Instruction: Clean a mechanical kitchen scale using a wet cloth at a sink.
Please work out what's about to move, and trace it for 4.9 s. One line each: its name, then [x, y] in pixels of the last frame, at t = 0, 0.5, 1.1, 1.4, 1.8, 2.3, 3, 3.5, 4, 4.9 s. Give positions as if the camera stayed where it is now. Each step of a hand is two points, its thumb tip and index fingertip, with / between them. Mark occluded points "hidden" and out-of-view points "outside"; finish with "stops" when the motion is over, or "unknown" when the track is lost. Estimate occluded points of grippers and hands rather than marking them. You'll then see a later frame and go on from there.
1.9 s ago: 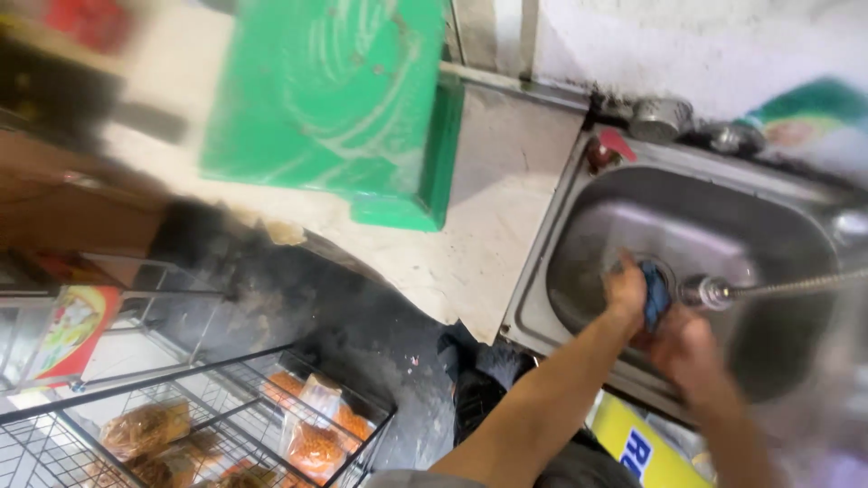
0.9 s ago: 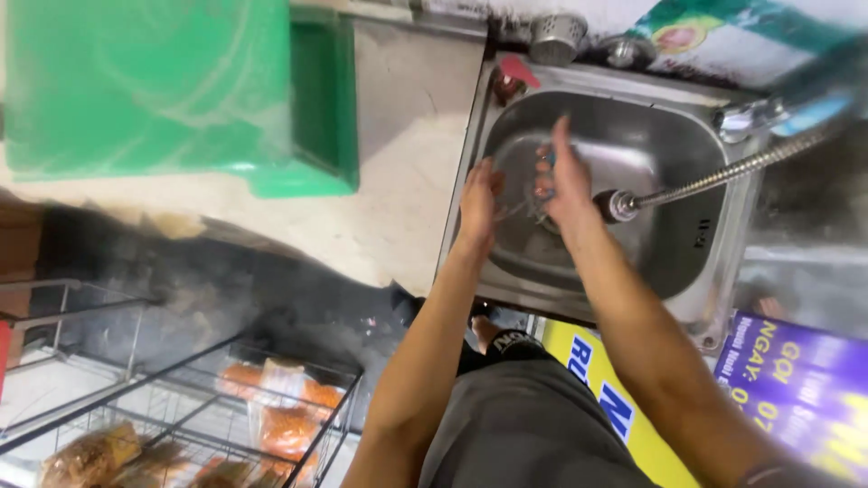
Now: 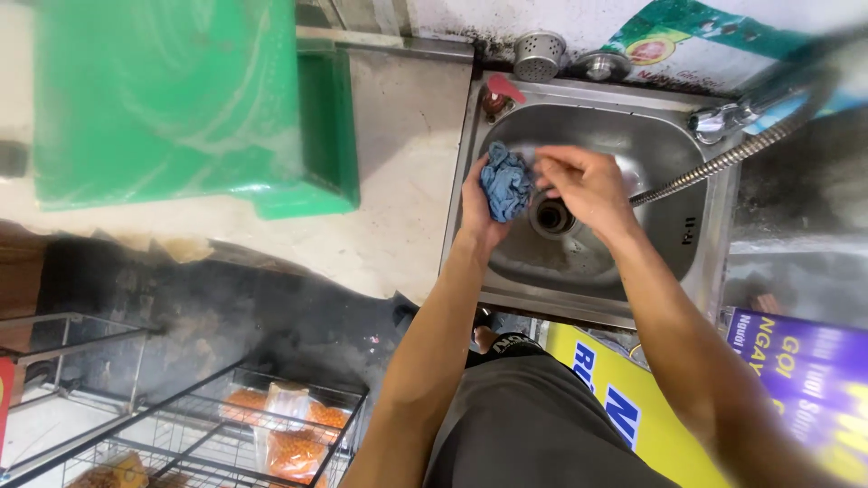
blue cloth: [505, 183] [506, 164] [510, 91] [187, 69] outside outside [229, 37] [259, 74] [259, 71] outside
green mechanical kitchen scale: [183, 106] [183, 106] [183, 106] [183, 106] [170, 89] [176, 91] [158, 79] [161, 85] stops
left hand: [487, 156]/[513, 155] [480, 125]/[517, 127] [450, 149]/[436, 93] outside [55, 62]/[95, 43] [37, 57]/[85, 38] [25, 56]/[66, 35] stops
right hand: [541, 163]/[537, 149] [533, 167]/[528, 156] [490, 81]/[511, 46] [151, 76]/[164, 27] outside [105, 21]/outside [237, 48]/[211, 14] [273, 85]/[238, 46] [273, 77]/[239, 30] outside

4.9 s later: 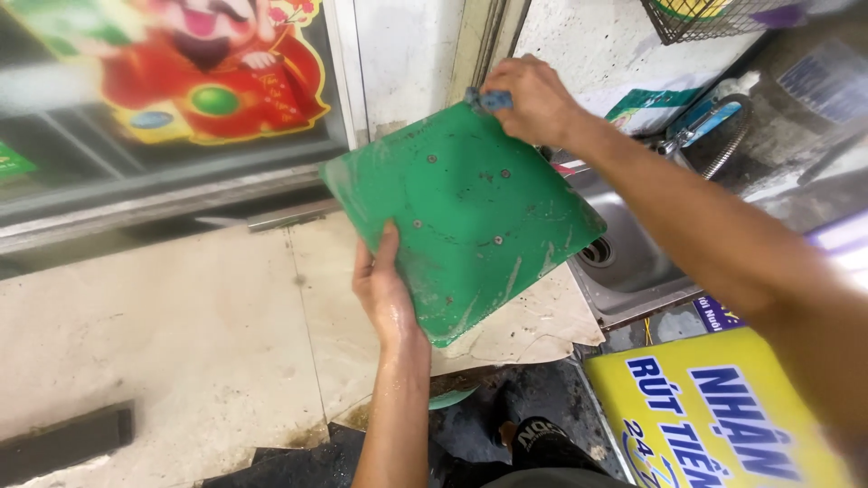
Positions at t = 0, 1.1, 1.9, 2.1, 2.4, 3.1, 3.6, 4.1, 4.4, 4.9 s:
blue cloth: [490, 100] [528, 132] [492, 95] [488, 108] [545, 116] [526, 91] [547, 93] [473, 136] [450, 96] [428, 172]
green mechanical kitchen scale: [461, 217] [490, 209] [499, 210] [498, 222] [495, 206] [503, 207] stops
left hand: [390, 225]/[385, 206] [402, 210]/[386, 206] [418, 184]/[416, 157] [420, 188]/[418, 158] [410, 184]/[411, 149] [417, 192]/[415, 154] [420, 190]/[417, 154] [411, 180]/[419, 160] [381, 163]/[423, 162] [372, 168]/[419, 167]
right hand: [506, 114]/[493, 107] [520, 144]/[520, 118] [494, 109]/[486, 92] [486, 111]/[487, 95] [512, 125]/[521, 107] [501, 93]/[495, 83] [507, 102]/[508, 100] [456, 121]/[474, 111] [442, 121]/[435, 98] [418, 159]/[418, 144]

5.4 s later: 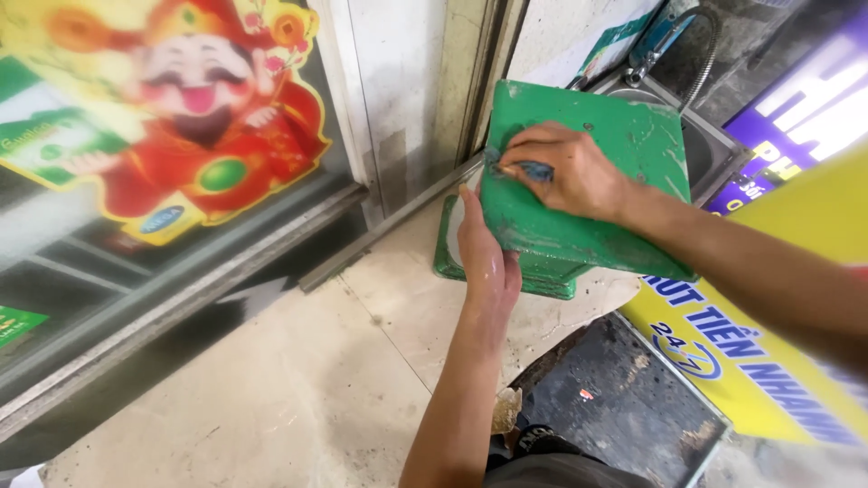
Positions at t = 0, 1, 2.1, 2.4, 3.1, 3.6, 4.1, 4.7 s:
blue cloth: [525, 168] [564, 110] [644, 205] [755, 208] [649, 252] [658, 204] [676, 167] [669, 114]
green mechanical kitchen scale: [579, 187] [584, 184] [584, 179] [600, 176] [586, 176] [588, 179] [593, 179] [596, 180]
left hand: [461, 189]/[493, 167] [460, 191]/[501, 176] [505, 198]/[511, 180] [523, 210]/[532, 189] [560, 217]/[597, 203] [563, 223]/[597, 208] [567, 222]/[595, 207] [588, 237]/[580, 216]
right hand: [513, 155]/[507, 145] [536, 135]/[533, 123] [642, 223]/[638, 200] [735, 201]/[735, 185] [653, 240]/[645, 229] [647, 206]/[644, 199] [647, 192]/[645, 181] [639, 136]/[643, 124]

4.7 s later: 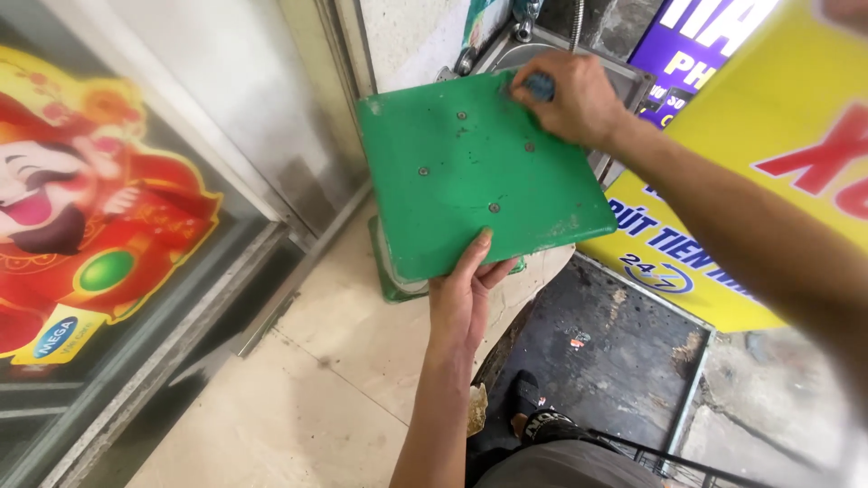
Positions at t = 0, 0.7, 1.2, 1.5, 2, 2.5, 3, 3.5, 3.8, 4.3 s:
blue cloth: [532, 87] [486, 162] [481, 148] [467, 210] [534, 185] [549, 100] [497, 162] [434, 157] [416, 154] [397, 223]
left hand: [484, 238]/[477, 214] [486, 239]/[479, 215] [490, 241]/[481, 216] [486, 241]/[475, 217] [488, 245]/[480, 221] [486, 243]/[478, 218] [490, 242]/[481, 219] [497, 240]/[484, 218] [477, 239]/[466, 217] [472, 241]/[455, 212]
right hand: [511, 116]/[511, 103] [483, 147]/[477, 141] [479, 136]/[473, 132] [474, 213]/[457, 206] [518, 200]/[508, 194] [539, 120]/[534, 114] [483, 161]/[479, 152] [423, 180]/[419, 176] [404, 181]/[397, 172] [394, 220]/[381, 219]

